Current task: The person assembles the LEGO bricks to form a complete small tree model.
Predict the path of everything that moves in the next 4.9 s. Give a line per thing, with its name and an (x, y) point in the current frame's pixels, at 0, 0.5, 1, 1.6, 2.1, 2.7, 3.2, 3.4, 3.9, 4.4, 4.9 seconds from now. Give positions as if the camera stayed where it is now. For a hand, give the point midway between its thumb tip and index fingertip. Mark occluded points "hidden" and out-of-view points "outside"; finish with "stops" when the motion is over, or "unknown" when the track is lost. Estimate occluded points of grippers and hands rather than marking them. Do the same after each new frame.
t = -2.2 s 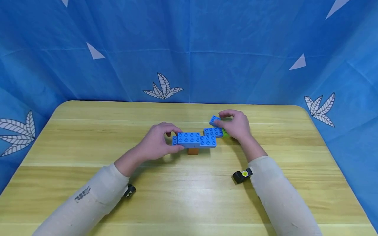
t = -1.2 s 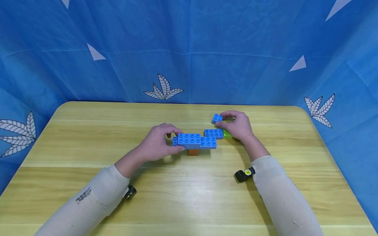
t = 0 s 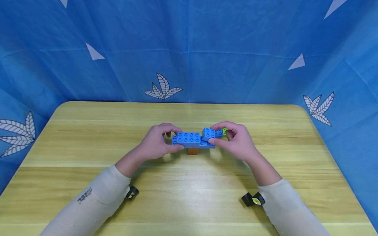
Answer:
long blue 2x4 brick: (216, 134) (216, 134) (216, 134) (216, 134) (216, 134) (216, 134) (213, 132) (214, 132) (214, 124) (206, 127) (198, 132)
lime green square brick: (225, 132) (225, 132) (225, 132) (225, 132) (225, 132) (227, 127) (225, 121) stops
right hand: (212, 135) (209, 138) (206, 139) (206, 140) (225, 127) (222, 136) (218, 132) (218, 131) (220, 125) (213, 127) (204, 131)

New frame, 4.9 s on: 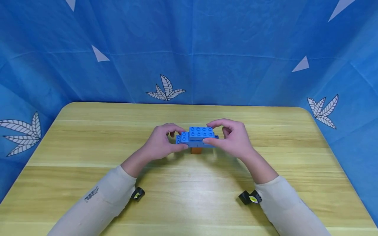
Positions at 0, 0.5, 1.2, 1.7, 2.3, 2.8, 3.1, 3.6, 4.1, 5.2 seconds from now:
lime green square brick: (228, 123) (228, 123) (228, 123) (228, 123) (228, 123) (228, 123) (228, 123) (228, 124) (226, 124) (206, 125)
right hand: (207, 133) (204, 135) (204, 135) (204, 136) (204, 135) (221, 130) (231, 121) (230, 123) (226, 123) (208, 126)

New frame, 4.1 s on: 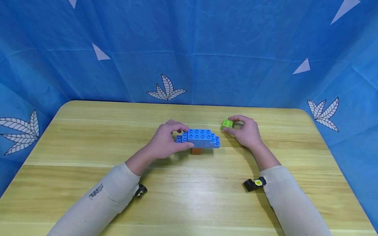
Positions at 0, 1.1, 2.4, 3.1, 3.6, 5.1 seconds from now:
blue and orange LEGO tree model: (197, 144) (197, 145) (197, 145) (197, 145) (198, 142) (195, 133)
small square blue brick: (210, 140) (210, 141) hidden (210, 140) (210, 138) (205, 127)
long blue 2x4 brick: (200, 136) (199, 135) (197, 139) (200, 140) (199, 137) (195, 121)
lime green square brick: (227, 125) (208, 126) (200, 132) (200, 132) (200, 129) (195, 116)
left hand: (193, 138) (194, 138) (193, 138) (183, 138) (181, 140) (180, 132)
right hand: (227, 123) (209, 127) (200, 134) (218, 139) (218, 141) (213, 134)

